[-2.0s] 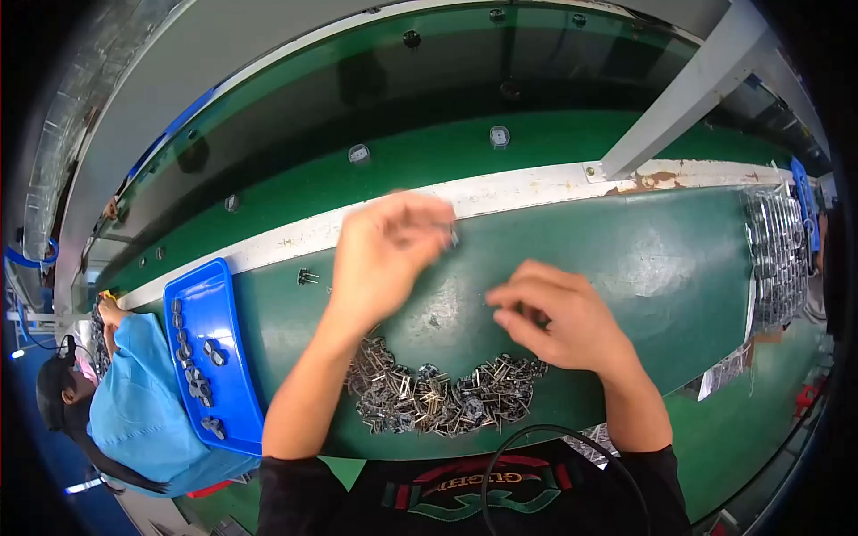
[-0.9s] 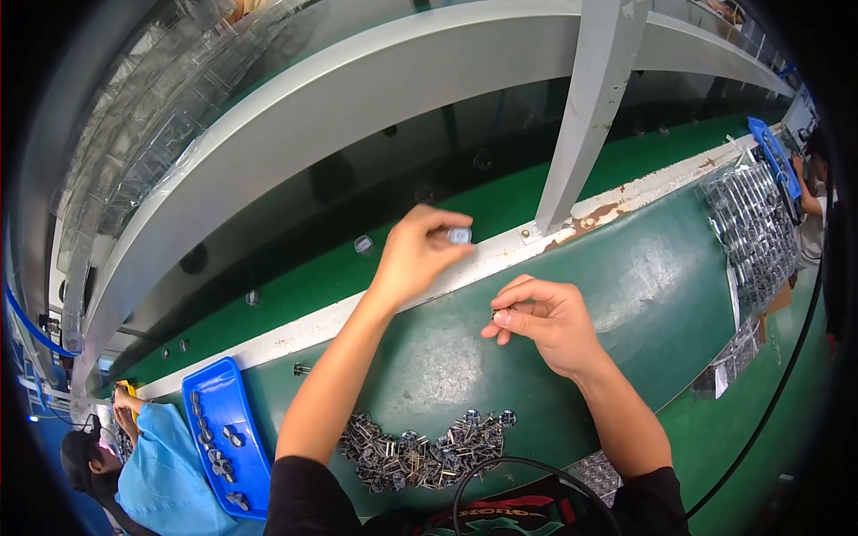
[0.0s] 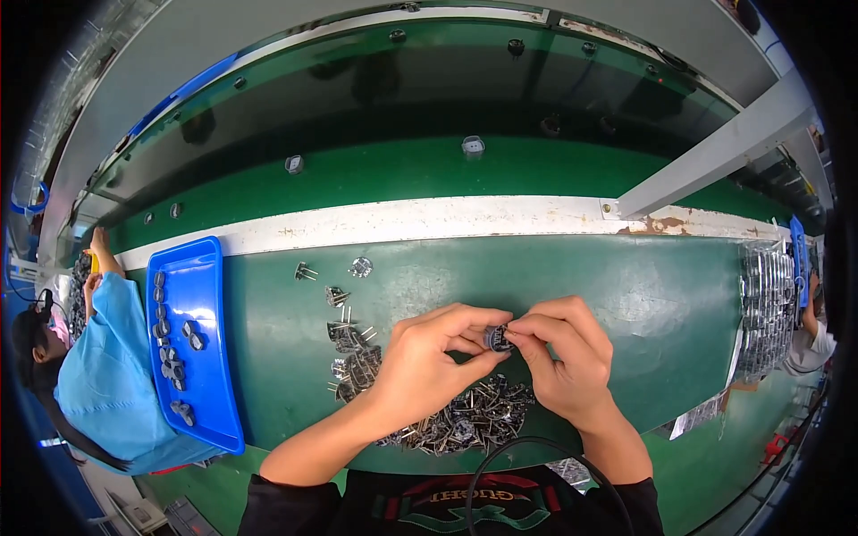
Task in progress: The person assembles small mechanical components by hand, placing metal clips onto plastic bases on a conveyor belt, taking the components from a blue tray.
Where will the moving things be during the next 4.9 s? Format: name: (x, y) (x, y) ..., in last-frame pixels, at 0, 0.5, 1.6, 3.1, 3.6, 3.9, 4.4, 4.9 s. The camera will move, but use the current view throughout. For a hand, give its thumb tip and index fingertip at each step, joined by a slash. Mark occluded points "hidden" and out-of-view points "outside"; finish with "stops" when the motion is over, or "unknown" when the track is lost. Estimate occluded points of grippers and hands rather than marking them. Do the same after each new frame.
grey plastic base: (495, 338) (484, 319) (593, 142) stops
grey plastic base: (472, 146) (472, 146) (571, 185) (425, 152) (466, 143) (495, 139) (549, 133) (549, 133)
grey plastic base: (294, 163) (294, 163) (294, 163) (294, 163) (294, 163) (491, 137) (474, 348) (470, 353)
pronged metal clip: (504, 338) (484, 314) hidden hidden hidden hidden hidden hidden
pronged metal clip: hidden hidden (566, 293) (413, 149) hidden hidden hidden hidden
pronged metal clip: hidden hidden hidden hidden hidden (518, 333) (513, 346) (490, 349)
left hand: (495, 356)/(504, 317) (469, 322)/(480, 296) (537, 203)/(539, 172) (417, 159)/(413, 140) (430, 138)/(411, 116) (469, 158)/(457, 134) (469, 370)/(481, 324) (471, 375)/(488, 329)
right hand: (511, 333)/(519, 325) (515, 329)/(512, 312) (563, 295)/(564, 280) (481, 393)/(504, 372) (501, 378)/(493, 374) (521, 328)/(516, 317) (515, 357)/(504, 328) (497, 348)/(499, 338)

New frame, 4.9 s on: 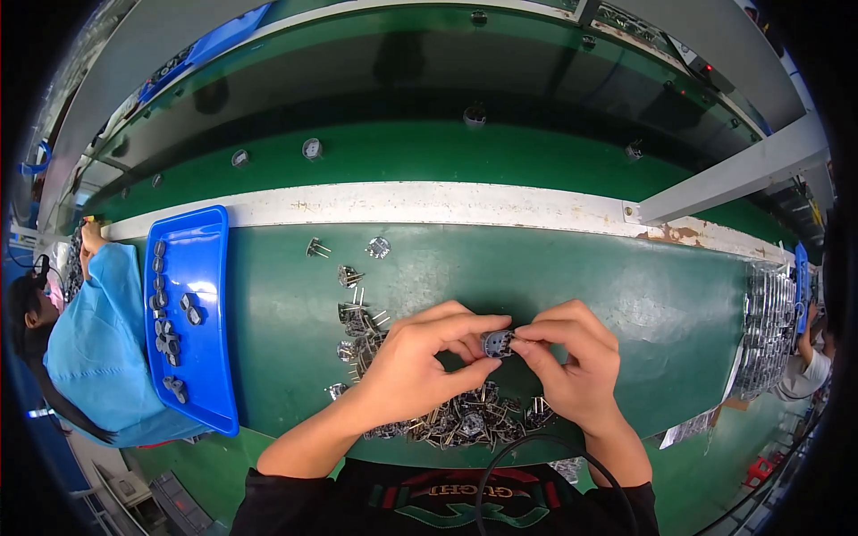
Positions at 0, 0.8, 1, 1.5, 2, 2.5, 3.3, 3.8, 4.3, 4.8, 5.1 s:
grey plastic base: (496, 344) (506, 240) (481, 115) (609, 121) stops
grey plastic base: (312, 149) (312, 149) (327, 161) (373, 200) (433, 253) (444, 354) (443, 319) (352, 106) (365, 103) (394, 97) (394, 97)
grey plastic base: (240, 158) (240, 158) (240, 158) (240, 158) (240, 158) (240, 158) (240, 158) (240, 158) (417, 130) (438, 320) (429, 341)
pronged metal clip: (509, 342) (466, 237) (458, 116) hidden hidden hidden hidden hidden hidden hidden hidden
pronged metal clip: hidden hidden (559, 397) (584, 367) (556, 310) (473, 327) (443, 315) hidden hidden hidden hidden
pronged metal clip: hidden hidden hidden hidden hidden hidden hidden (574, 360) (581, 345) (490, 342) (458, 333)
left hand: (486, 368)/(508, 322) (457, 238)/(474, 217) (450, 113)/(448, 104) (392, 142)/(382, 113) (434, 274)/(446, 222) (451, 353)/(466, 299) (427, 320)/(432, 296) (354, 106)/(353, 99) (414, 149)/(402, 124) (446, 327)/(449, 276) (455, 352)/(460, 303)
right hand: (516, 342)/(521, 331) (595, 380)/(586, 358) (573, 406)/(567, 385) (593, 379)/(591, 359) (553, 317)/(559, 297) (478, 328)/(484, 315) (519, 336)/(507, 304) (585, 377)/(573, 360) (591, 352)/(582, 335) (497, 341)/(495, 326) (470, 328)/(471, 321)

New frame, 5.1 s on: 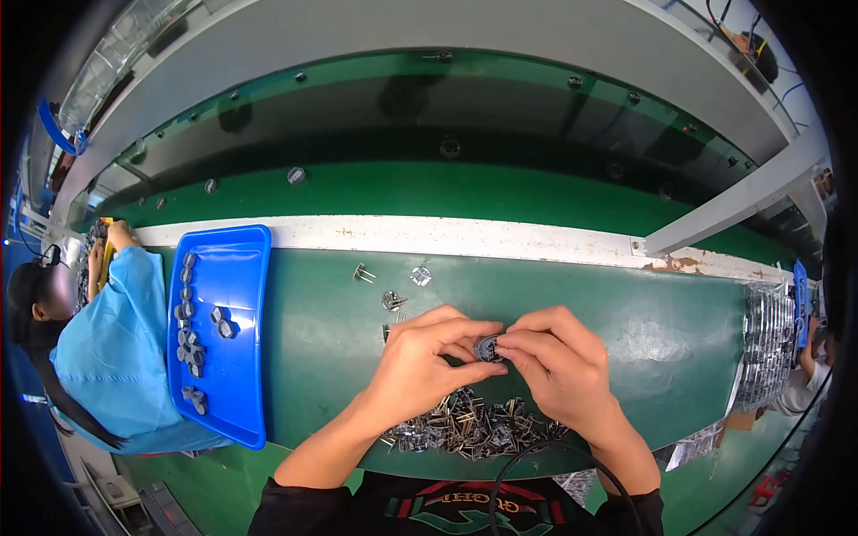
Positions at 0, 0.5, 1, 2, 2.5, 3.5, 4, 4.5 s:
grey plastic base: (488, 348) (481, 353) (481, 359) (462, 161) (478, 159) stops
grey plastic base: (296, 176) (296, 176) (296, 176) (370, 165) (389, 163) (476, 344) (467, 345) (479, 338)
pronged metal clip: hidden hidden hidden (550, 378) (548, 340) (504, 356) (494, 359) (493, 347)
left hand: (488, 369)/(495, 326) (491, 373)/(498, 326) (485, 381)/(496, 333) (420, 153)/(413, 145) (386, 173)/(380, 152) (489, 379)/(500, 335) (486, 379)/(501, 334) (481, 362)/(492, 326)
right hand: (505, 346)/(508, 339) (504, 352)/(503, 343) (501, 359)/(498, 348) (575, 393)/(560, 380) (573, 349)/(561, 339) (503, 359)/(502, 343) (497, 358)/(500, 347) (508, 350)/(495, 326)

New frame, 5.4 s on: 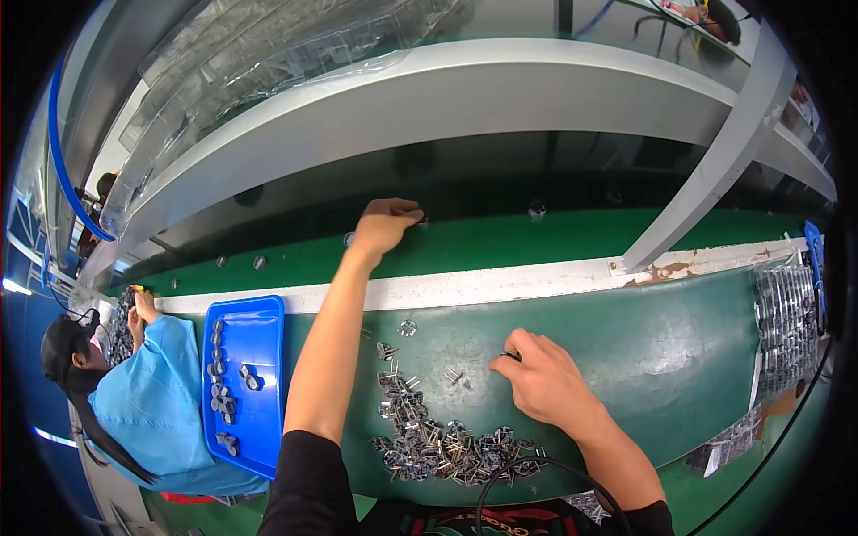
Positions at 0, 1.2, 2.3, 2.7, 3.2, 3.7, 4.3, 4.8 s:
grey plastic base: (421, 218) (530, 214) stops
grey plastic base: (349, 240) (460, 361) (389, 235) (530, 198) stops
grey plastic base: (260, 261) (260, 261) (260, 261) (304, 273) (396, 297) (452, 371) (451, 373) (470, 311)
pronged metal clip: (511, 356) (485, 382) (404, 225) hidden hidden hidden hidden hidden
pronged metal clip: hidden hidden (462, 384) (474, 391) (479, 382) (481, 385) (479, 390) (448, 312)
left hand: (415, 214)/(414, 207) (490, 398)/(479, 368) (408, 234)/(408, 223) (370, 210)/(366, 196) (407, 308)/(408, 275) (473, 400)/(486, 359) (477, 409)/(490, 371) (433, 312)/(441, 292)
right hand: (516, 375)/(505, 368) (497, 383)/(498, 371) (469, 399)/(463, 387) (485, 392)/(480, 386) (488, 388)/(489, 379) (494, 389)/(490, 378) (490, 389)/(491, 382) (573, 371)/(574, 333)

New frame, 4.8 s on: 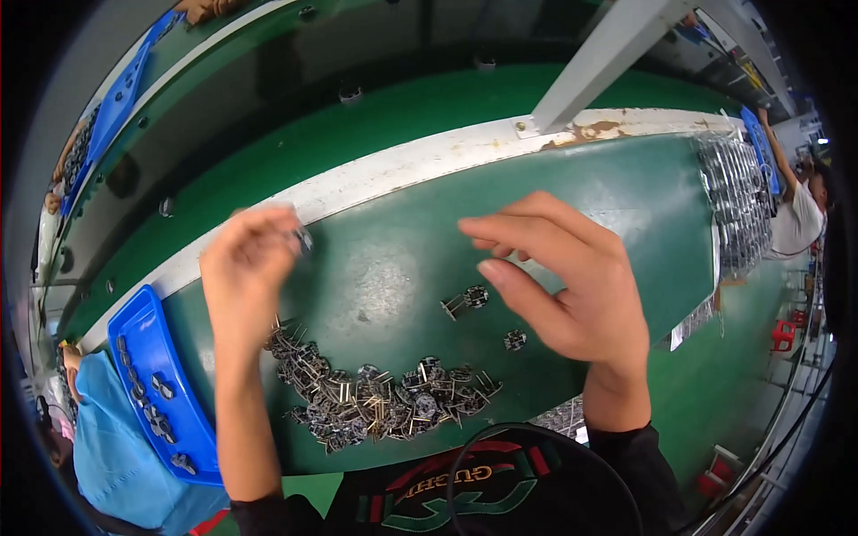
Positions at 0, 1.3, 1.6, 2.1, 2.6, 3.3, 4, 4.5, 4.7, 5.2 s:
grey plastic base: (302, 240) (270, 79) stops
grey plastic base: (166, 206) (166, 206) (166, 206) (166, 206) (294, 225) (346, 350) (228, 162) (228, 146) stops
grey plastic base: (61, 318) (61, 318) (61, 318) (61, 318) (61, 318) (61, 318) (61, 318) (132, 257) (111, 259) (247, 344)
pronged metal clip: hidden hidden hidden hidden (355, 287) (345, 349) (236, 156) hidden hidden hidden
pronged metal clip: hidden hidden hidden hidden hidden hidden (385, 291) (390, 287) (389, 284) (355, 322)
left hand: (287, 247)/(289, 217) (234, 319)/(197, 292) (285, 300)/(287, 263) (228, 203)/(232, 193) (279, 260)/(267, 211) (355, 367)/(339, 324) (237, 161)/(231, 152) (185, 238)/(178, 219) (182, 230)/(170, 215) (367, 339)/(344, 302)
right hand: (489, 284)/(476, 229) (458, 284)/(459, 282) (371, 281)/(372, 276) (405, 401)/(409, 398) (361, 285)/(361, 271) (355, 340)/(346, 335) (401, 299)/(383, 281) (393, 286)/(398, 278) (395, 282)/(399, 276) (368, 323)/(362, 311)

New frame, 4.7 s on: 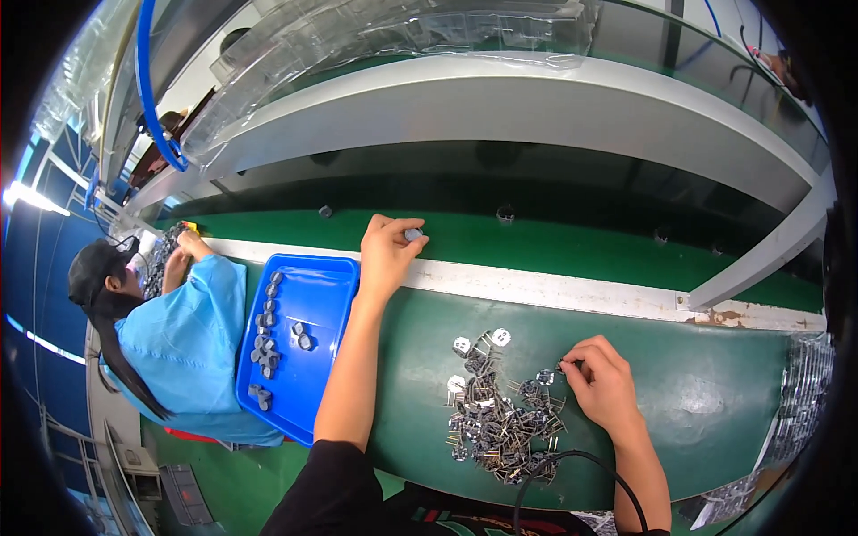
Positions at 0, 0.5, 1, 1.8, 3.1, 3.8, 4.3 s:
grey plastic base: (413, 234) (538, 358) (541, 366) (540, 376) (508, 205) stops
grey plastic base: (324, 210) (324, 210) (324, 210) (324, 210) hidden (540, 381) (533, 400)
pronged metal clip: (562, 367) (549, 377) (540, 387) (540, 387) hidden hidden hidden
left hand: (423, 241)/(418, 223) (540, 394)/(544, 363) (543, 402)/(548, 368) (537, 410)/(545, 372) (411, 211)/(404, 211) (532, 393)/(546, 356) (542, 408)/(547, 378)
right hand: (565, 368)/(572, 365) (554, 382)/(560, 373) (547, 384)/(549, 376) (546, 388)/(548, 379) (547, 392)/(557, 380) (542, 397)/(547, 382) (548, 391)/(556, 380)

